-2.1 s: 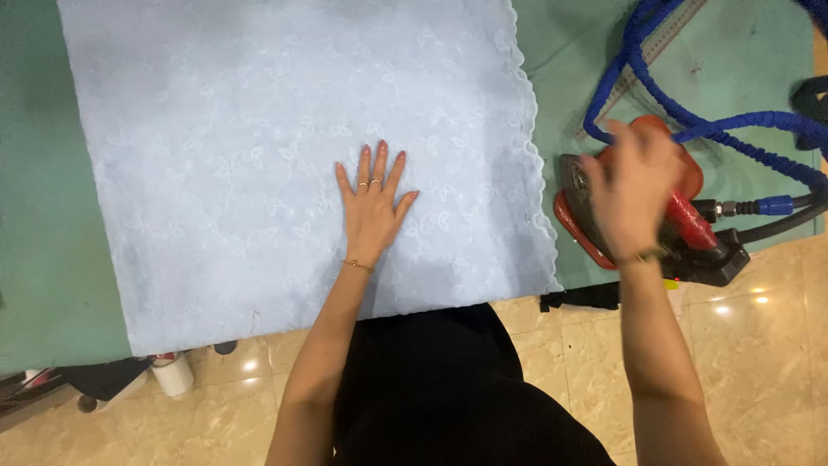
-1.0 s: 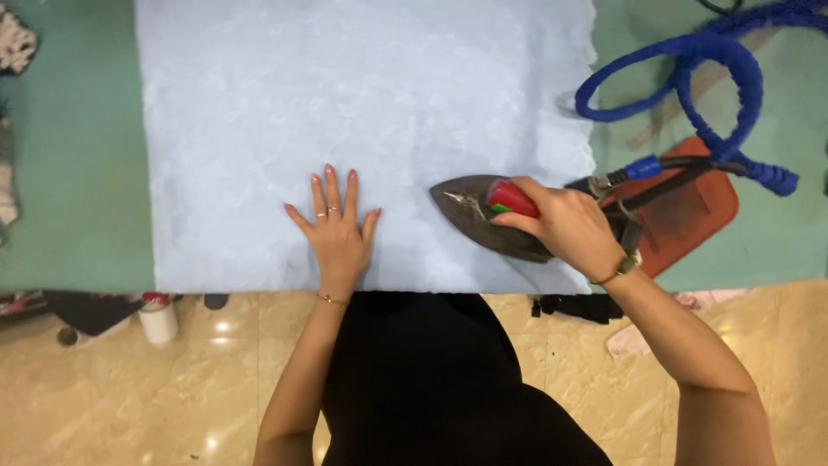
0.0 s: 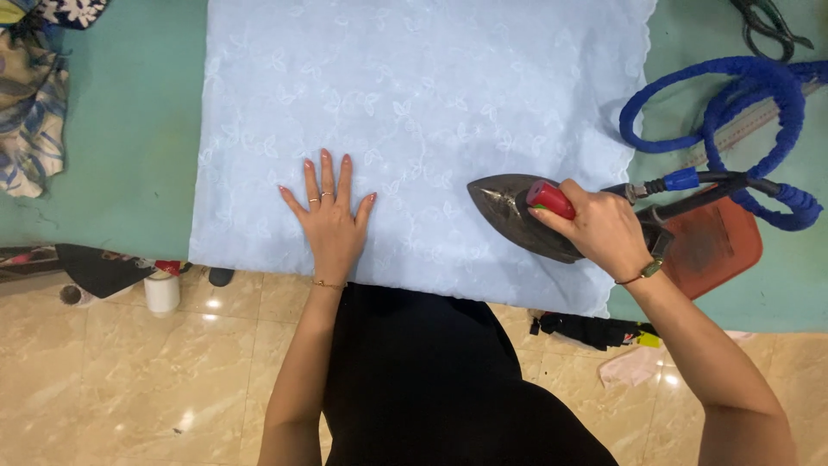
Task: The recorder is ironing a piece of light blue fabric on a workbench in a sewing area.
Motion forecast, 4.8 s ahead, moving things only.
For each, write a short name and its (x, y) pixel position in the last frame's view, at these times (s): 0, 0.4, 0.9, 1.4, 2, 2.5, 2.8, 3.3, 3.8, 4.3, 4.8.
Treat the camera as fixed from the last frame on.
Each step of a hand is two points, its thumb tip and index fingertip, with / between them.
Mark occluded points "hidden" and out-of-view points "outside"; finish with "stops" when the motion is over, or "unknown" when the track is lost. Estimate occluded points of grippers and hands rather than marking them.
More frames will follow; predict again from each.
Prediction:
steam iron with red handle: (559, 217) (483, 186) (436, 152) (466, 175) (417, 158) (379, 131) (376, 129) (373, 180) (319, 157) (320, 156) (326, 138)
left hand: (374, 195)/(346, 158) (316, 179)/(281, 148) (306, 178)/(268, 149) (306, 176)/(268, 148) (265, 182)/(230, 153) (261, 189)/(224, 162) (255, 187)/(222, 165) (241, 189)/(217, 166) (243, 190)/(221, 167) (242, 191)/(218, 168) (231, 191)/(212, 168)
right hand: (537, 212)/(568, 201) (451, 185)/(483, 168) (398, 140)/(434, 125) (436, 171)/(469, 157) (377, 158)/(410, 134) (336, 114)/(382, 107) (336, 117)/(383, 106) (334, 182)/(371, 158) (275, 145)/(322, 135) (276, 151)/(325, 136) (280, 121)/(326, 113)

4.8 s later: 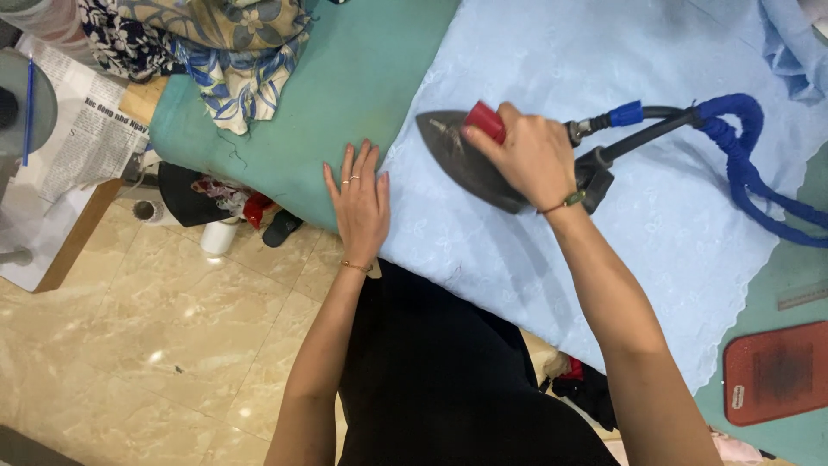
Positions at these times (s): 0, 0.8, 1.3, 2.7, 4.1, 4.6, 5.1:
steam iron with red handle: (502, 158) (514, 133) (528, 125) (535, 79) (596, 142) (571, 82) (593, 99)
left hand: (384, 174)/(374, 149) (383, 175)/(371, 151) (400, 177)/(373, 147) (458, 195)/(434, 157) (463, 200)/(443, 163) (460, 199)/(440, 161) (458, 195)/(436, 159)
right hand: (466, 129)/(504, 134) (476, 102)/(513, 111) (482, 93)/(525, 106) (507, 29)/(551, 41) (513, 123)/(552, 138) (510, 36)/(546, 52) (518, 40)/(554, 51)

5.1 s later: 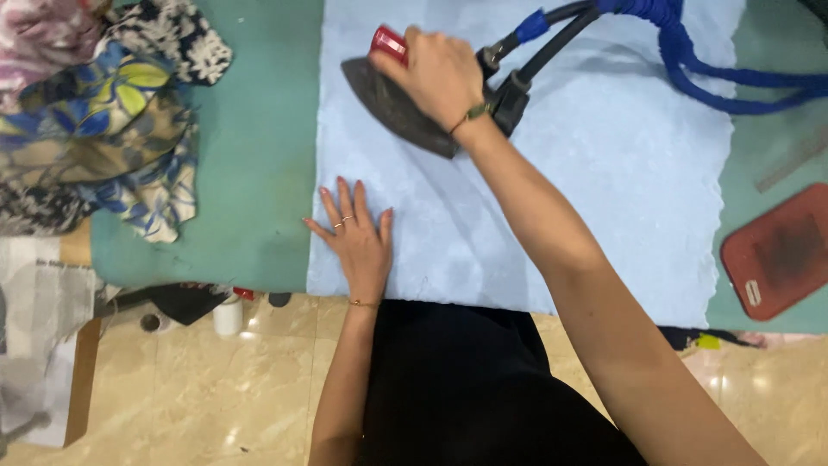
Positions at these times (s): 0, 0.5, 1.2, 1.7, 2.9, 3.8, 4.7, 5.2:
steam iron with red handle: (420, 98) (514, 214) (557, 118) (559, 102) (535, 145) (535, 145) (535, 145) (575, 189)
red-orange silicone iron rest pad: (785, 251) (785, 251) (785, 251) (785, 251) (823, 278) outside stops
left hand: (390, 210)/(357, 185) (397, 213)/(365, 186) (464, 222)/(436, 186) (462, 218)/(436, 186) (565, 287)/(559, 243) (597, 297)/(590, 249) (578, 326)/(588, 288) (510, 270)/(492, 227)
right hand: (372, 55)/(414, 50) (471, 203)/(509, 197) (522, 77)/(563, 85) (522, 54)/(565, 55) (728, 195)/(733, 186) (720, 278)/(731, 265) (575, 190)/(602, 145) unknown

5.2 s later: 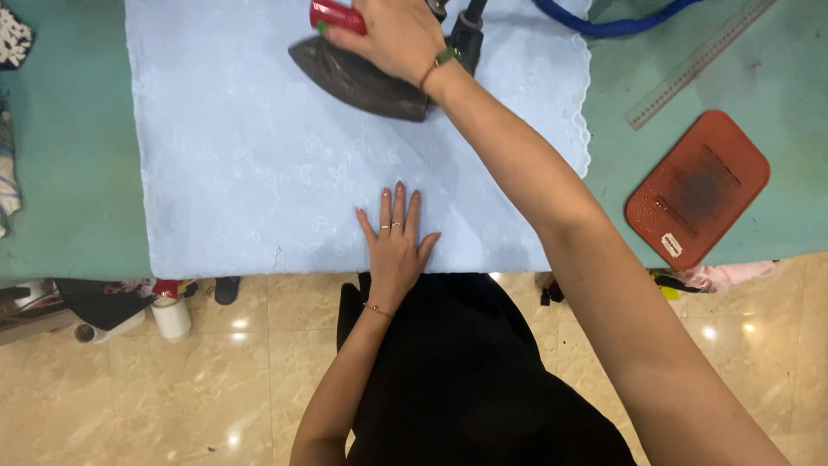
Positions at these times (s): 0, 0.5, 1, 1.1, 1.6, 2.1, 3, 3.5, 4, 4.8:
steam iron with red handle: (468, 137) (512, 176) (538, 163) (541, 142) (543, 119) (522, 162) (491, 125) (512, 138) (552, 76) (565, 161)

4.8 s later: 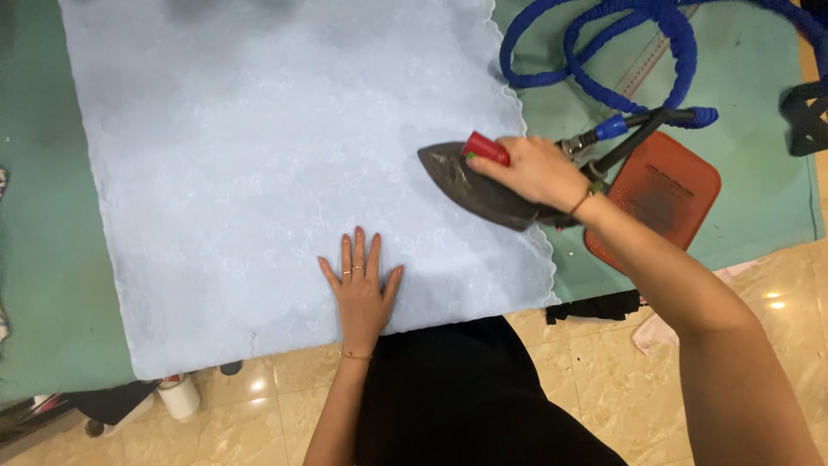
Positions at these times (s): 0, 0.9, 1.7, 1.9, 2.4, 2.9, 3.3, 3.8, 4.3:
steam iron with red handle: (502, 181) (534, 179) (543, 177) (546, 172) (546, 175) (543, 155) (545, 104) (534, 59) (539, 52)
light blue embroidered fabric: (304, 155) (304, 155) (306, 109) (305, 108) (307, 110) (313, 98) (332, 119) stops
left hand: (401, 268)/(375, 236) (437, 90)/(450, 70) outside outside outside/(479, 1) (514, 17)/outside (472, 69)/(470, 18) (441, 139)/(429, 94) (472, 185)/(460, 142)
right hand: (471, 163)/(499, 163) (513, 154)/(538, 151) (523, 163)/(548, 165) (524, 161)/(550, 161) (523, 162)/(549, 165) (518, 146)/(548, 127) (531, 69)/(555, 77) outside/(557, 14) outside/(565, 2)

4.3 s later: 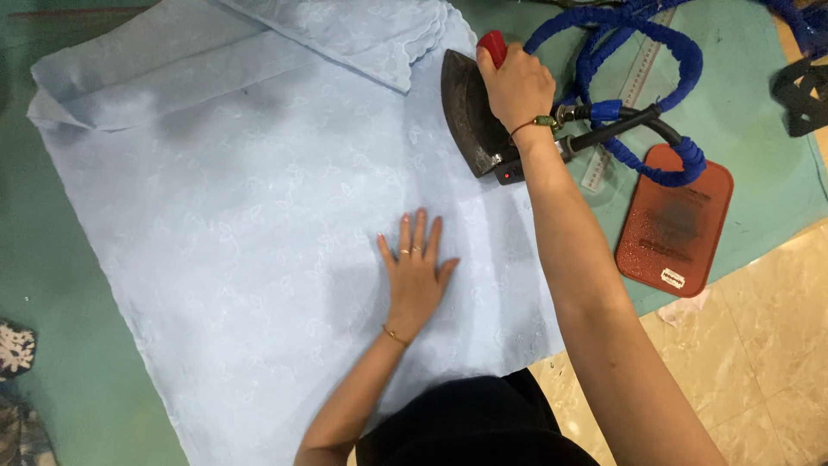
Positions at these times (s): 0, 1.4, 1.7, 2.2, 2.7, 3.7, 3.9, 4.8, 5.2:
steam iron with red handle: (494, 114) (515, 176) (520, 217) (481, 187) (459, 146) (475, 161) (508, 214) (421, 170) (421, 167)
left hand: (458, 257)/(436, 217) (474, 275)/(447, 241) (475, 273)/(453, 243) (488, 289)/(461, 256) (478, 277)/(449, 246) (482, 278)/(455, 248) (486, 282)/(458, 253) (493, 282)/(464, 254) (493, 279)/(464, 252)
right hand: (481, 51)/(508, 62) (495, 127)/(520, 129) (492, 185)/(522, 177) (445, 159)/(474, 144) (415, 118)/(447, 108) (432, 139)/(462, 117) (473, 202)/(501, 176) (373, 160)/(406, 135) (371, 156)/(402, 130)

